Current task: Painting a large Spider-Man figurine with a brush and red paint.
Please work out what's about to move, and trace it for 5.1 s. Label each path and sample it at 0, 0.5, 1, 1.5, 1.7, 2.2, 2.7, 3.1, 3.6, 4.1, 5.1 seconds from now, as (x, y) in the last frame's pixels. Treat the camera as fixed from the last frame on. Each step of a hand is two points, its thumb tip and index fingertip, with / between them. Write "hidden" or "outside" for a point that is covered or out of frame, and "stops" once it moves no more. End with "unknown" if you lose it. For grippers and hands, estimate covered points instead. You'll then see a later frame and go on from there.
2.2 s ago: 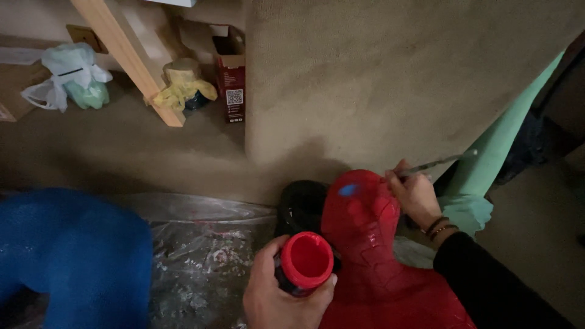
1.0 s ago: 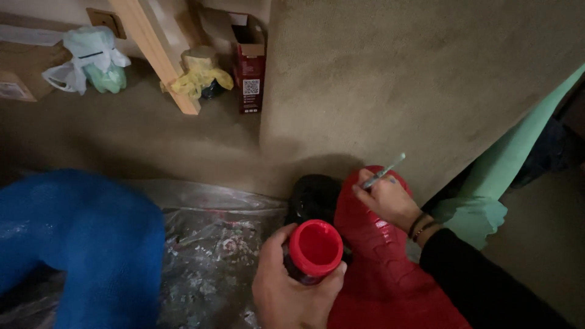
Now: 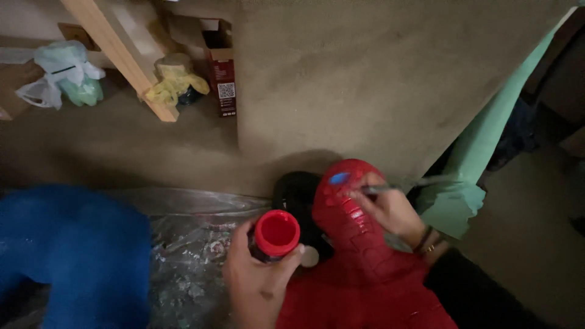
thin paintbrush: (393, 186) (377, 212) (434, 223) (400, 206) (377, 194) (371, 167) (384, 216) (355, 191) (343, 170) (347, 157) (345, 145)
right hand: (353, 195)/(355, 191) (352, 221)/(355, 212) (393, 214)/(388, 209) (359, 198)/(363, 190) (353, 195)/(354, 188) (354, 200)/(354, 192) (369, 233)/(360, 220) (348, 191)/(350, 183) (326, 188)/(327, 182) (334, 178)/(339, 167) (330, 167)/(337, 168)

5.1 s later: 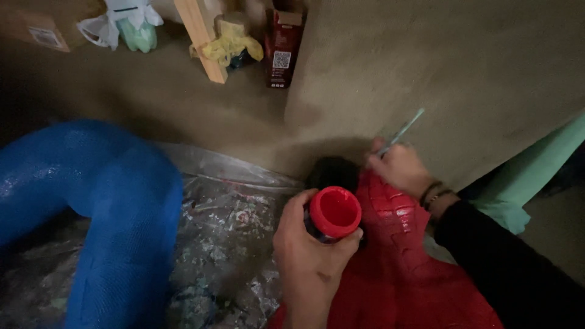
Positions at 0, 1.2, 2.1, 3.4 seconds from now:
open jar of red paint: (334, 215) (336, 215) (343, 218) (346, 217)
thin paintbrush: (396, 137) (430, 151) (458, 170) (387, 206)
left hand: (359, 231)/(317, 192) (364, 231)/(324, 192) (368, 235)/(329, 191) (373, 234)/(334, 193)
right hand: (375, 158)/(381, 160) (406, 161)/(409, 161) (424, 183)/(425, 179) (387, 200)/(387, 186)

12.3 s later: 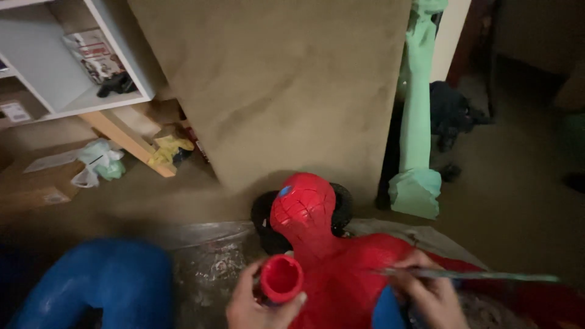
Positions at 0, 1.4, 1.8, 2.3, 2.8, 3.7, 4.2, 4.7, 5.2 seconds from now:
thin paintbrush: (462, 275) (385, 273) (342, 292) (339, 286) (355, 268) (357, 253) (334, 215) (358, 235) (368, 240)
right hand: (407, 273)/(404, 270) (352, 269)/(357, 262) (321, 269)/(325, 264) (324, 269)/(315, 252) (331, 255)/(327, 246) (333, 238)/(328, 231) (326, 229)/(323, 223) (346, 235)/(341, 227) (351, 240)/(343, 231)

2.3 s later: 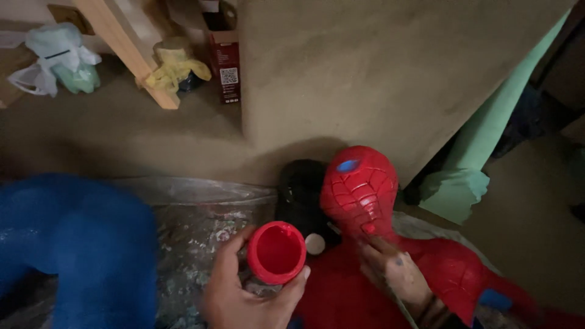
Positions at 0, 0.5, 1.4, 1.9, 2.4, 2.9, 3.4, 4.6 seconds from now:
open jar of red paint: (275, 255) (273, 256) (281, 254) (288, 252) (284, 248) (284, 251) (288, 249) (292, 247)
thin paintbrush: (391, 292) (416, 275) (426, 258) (391, 206) (413, 232) (431, 242) (431, 200) (403, 203)
left hand: (302, 272)/(249, 226) (301, 270)/(249, 225) (310, 269)/(259, 223) (315, 267)/(263, 221) (313, 267)/(260, 222) (312, 267)/(259, 221) (317, 263)/(264, 218) (321, 264)/(267, 216)
right hand: (368, 269)/(360, 246) (380, 253)/(378, 242) (389, 234)/(385, 224) (378, 221)/(372, 212) (397, 231)/(389, 219) (404, 238)/(396, 226) (398, 213)/(392, 208) (383, 213)/(381, 208)

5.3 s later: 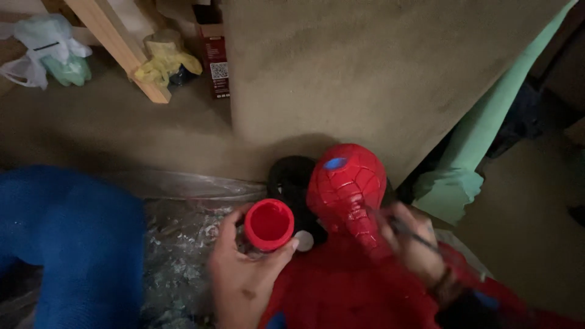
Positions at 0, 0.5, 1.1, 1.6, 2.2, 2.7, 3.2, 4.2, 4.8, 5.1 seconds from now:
open jar of red paint: (268, 228) (264, 225) (260, 225) (256, 222) (248, 225) (246, 223) (246, 223) (247, 221) (253, 222) (256, 221)
thin paintbrush: (416, 238) (336, 277) (347, 277) (326, 259) (319, 259) (320, 261) (359, 182) (355, 190) (373, 193) (344, 215)
left hand: (292, 241)/(256, 205) (291, 236)/(256, 204) (286, 235)/(247, 203) (279, 233)/(245, 202) (274, 234)/(234, 203) (272, 233)/(233, 203) (272, 236)/(231, 201) (273, 233)/(233, 201) (279, 233)/(236, 200) (282, 233)/(238, 202)
right hand: (374, 227)/(376, 221) (341, 257)/(335, 251) (328, 255)/(327, 246) (334, 242)/(328, 226) (321, 241)/(318, 234) (332, 240)/(322, 220) (336, 191)/(334, 187) (336, 197)/(339, 194) (346, 205)/(349, 200) (329, 214)/(328, 208)

